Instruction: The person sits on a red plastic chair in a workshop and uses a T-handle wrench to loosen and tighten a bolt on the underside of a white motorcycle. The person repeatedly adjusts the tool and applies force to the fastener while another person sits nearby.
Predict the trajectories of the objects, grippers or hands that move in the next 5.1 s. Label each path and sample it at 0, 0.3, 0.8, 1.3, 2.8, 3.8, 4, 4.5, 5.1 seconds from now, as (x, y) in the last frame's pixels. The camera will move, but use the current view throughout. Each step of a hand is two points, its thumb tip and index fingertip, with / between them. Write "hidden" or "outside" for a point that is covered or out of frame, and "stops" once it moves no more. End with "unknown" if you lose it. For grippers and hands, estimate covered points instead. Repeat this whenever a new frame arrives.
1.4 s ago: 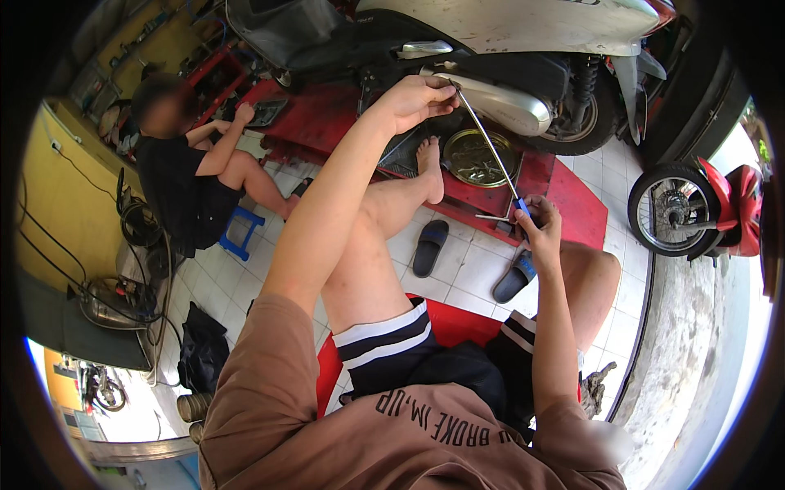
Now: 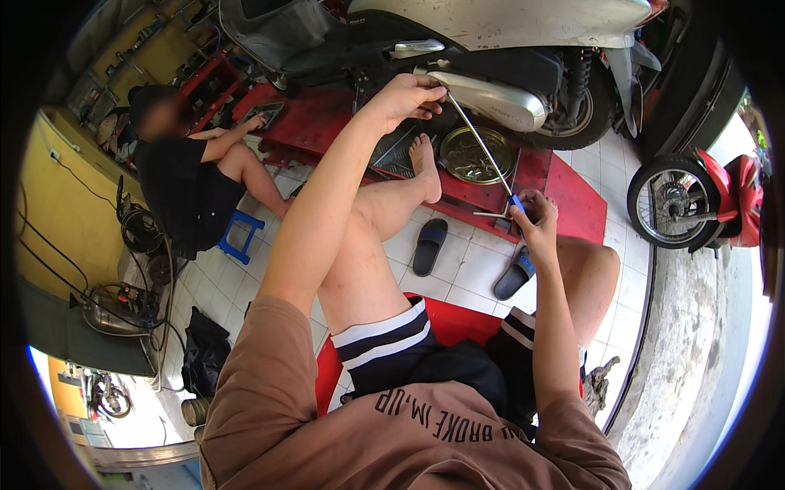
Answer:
long screwdriver with blue handle: (493, 163) (494, 163) (493, 163) (493, 163) (503, 167) (541, 176) (544, 171) (564, 123) (560, 123)
left hand: (446, 90)/(449, 93) (446, 91)/(449, 94) (443, 91)/(448, 94) (442, 87)/(449, 89) (475, 76)/(474, 77) (547, 136)/(545, 106) (546, 128)/(542, 97) (565, 91)/(551, 55) (563, 94)/(553, 55)
right hand: (513, 205)/(517, 199) (512, 205)/(517, 199) (511, 206)/(517, 198) (513, 205)/(518, 199) (507, 209)/(512, 198) (539, 192)/(548, 196) (544, 187)/(554, 191) (564, 151)/(571, 153) (560, 147)/(565, 153)

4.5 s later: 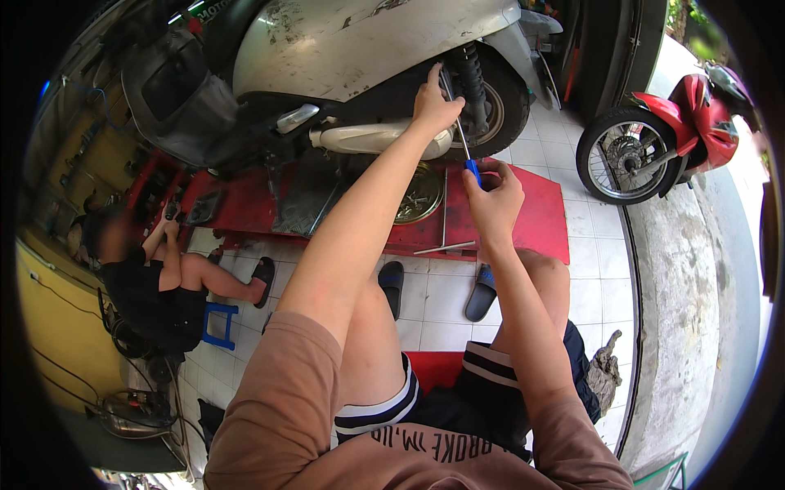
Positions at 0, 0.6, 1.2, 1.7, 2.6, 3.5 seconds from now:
long screwdriver with blue handle: (464, 140) (461, 140) (458, 142) (425, 125) (428, 118) (432, 121)
left hand: (459, 101)/(434, 68) (459, 105)/(438, 67) (460, 100)/(434, 68) (419, 144)/(398, 187) (434, 175)/(423, 153) (442, 176)/(426, 152)
right hand: (467, 174)/(477, 172) (462, 170)/(472, 174) (456, 157)/(459, 162) (432, 136)/(417, 136) (445, 129)/(430, 130) (448, 129)/(428, 132)

